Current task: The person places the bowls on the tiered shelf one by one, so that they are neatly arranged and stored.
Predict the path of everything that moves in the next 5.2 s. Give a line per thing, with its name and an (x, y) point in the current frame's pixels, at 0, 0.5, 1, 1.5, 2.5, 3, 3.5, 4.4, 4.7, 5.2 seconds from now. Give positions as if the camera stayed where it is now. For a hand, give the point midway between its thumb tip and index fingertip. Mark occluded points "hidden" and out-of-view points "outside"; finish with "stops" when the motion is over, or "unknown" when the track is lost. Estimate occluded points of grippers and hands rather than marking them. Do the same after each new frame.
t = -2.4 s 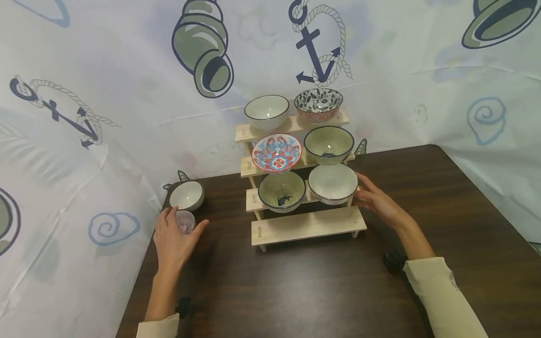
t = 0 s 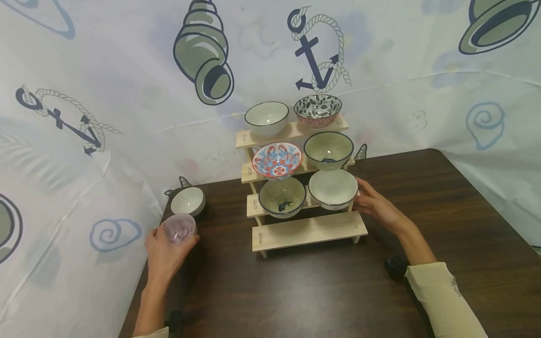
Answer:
purple striped bowl: (178, 229) (179, 225) (183, 221) (186, 221) (197, 229) (208, 237) (225, 242) (254, 248) (261, 248) (279, 252)
left hand: (175, 230) (175, 225) (178, 221) (179, 219) (191, 226) (205, 234) (222, 241) (251, 249) (260, 250) (275, 255)

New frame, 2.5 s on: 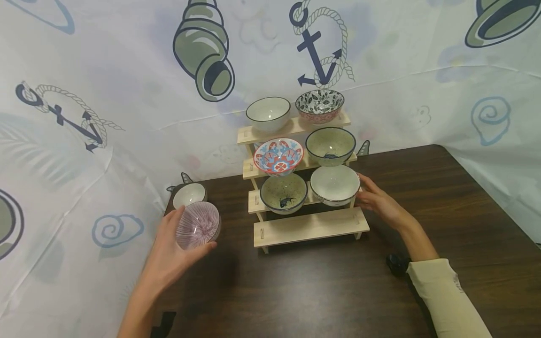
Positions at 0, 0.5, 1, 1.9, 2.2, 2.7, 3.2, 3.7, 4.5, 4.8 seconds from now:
purple striped bowl: (198, 225) (209, 234) (226, 239) (255, 244) (263, 245) (281, 248) (299, 248) (315, 245) (332, 240) (336, 238)
left hand: (193, 222) (206, 230) (224, 237) (252, 245) (261, 246) (276, 251) (293, 251) (309, 248) (325, 242) (329, 240)

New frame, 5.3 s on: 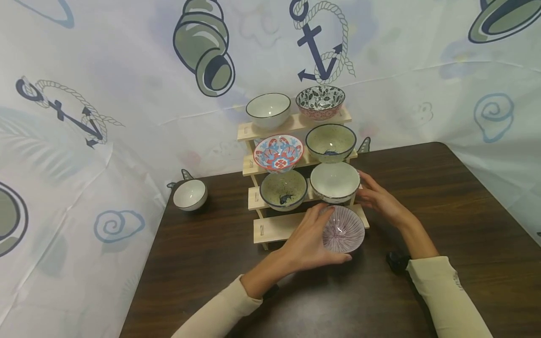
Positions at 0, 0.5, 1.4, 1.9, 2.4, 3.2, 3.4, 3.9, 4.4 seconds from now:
left hand: (334, 231) (340, 226) (342, 224) (334, 227) (322, 239) (286, 241) (269, 234) (235, 220) (206, 206)

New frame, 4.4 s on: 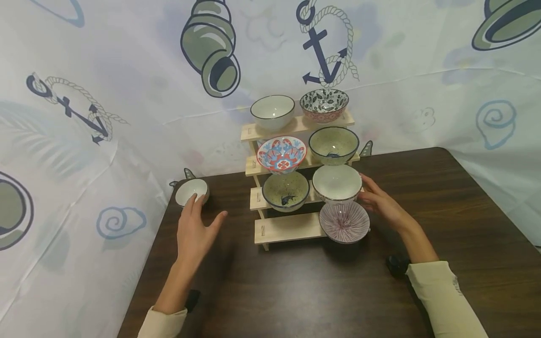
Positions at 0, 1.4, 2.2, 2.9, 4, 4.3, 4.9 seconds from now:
white bowl with brown rim: (192, 193) (192, 193) (194, 191) (194, 192) (188, 194) (190, 196) (191, 206)
left hand: (208, 205) (190, 190) (188, 191) (189, 193) (184, 193) (184, 196) (186, 207)

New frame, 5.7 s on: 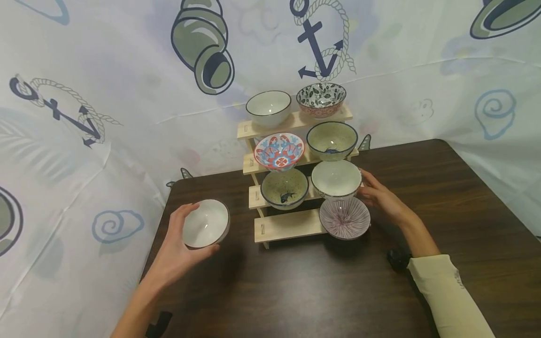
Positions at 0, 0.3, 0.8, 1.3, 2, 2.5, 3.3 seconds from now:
white bowl with brown rim: (205, 224) (215, 230) (232, 238) (250, 242) (276, 246) (286, 243) (292, 235)
left hand: (202, 224) (212, 230) (229, 241) (247, 246) (271, 251) (283, 249) (286, 238)

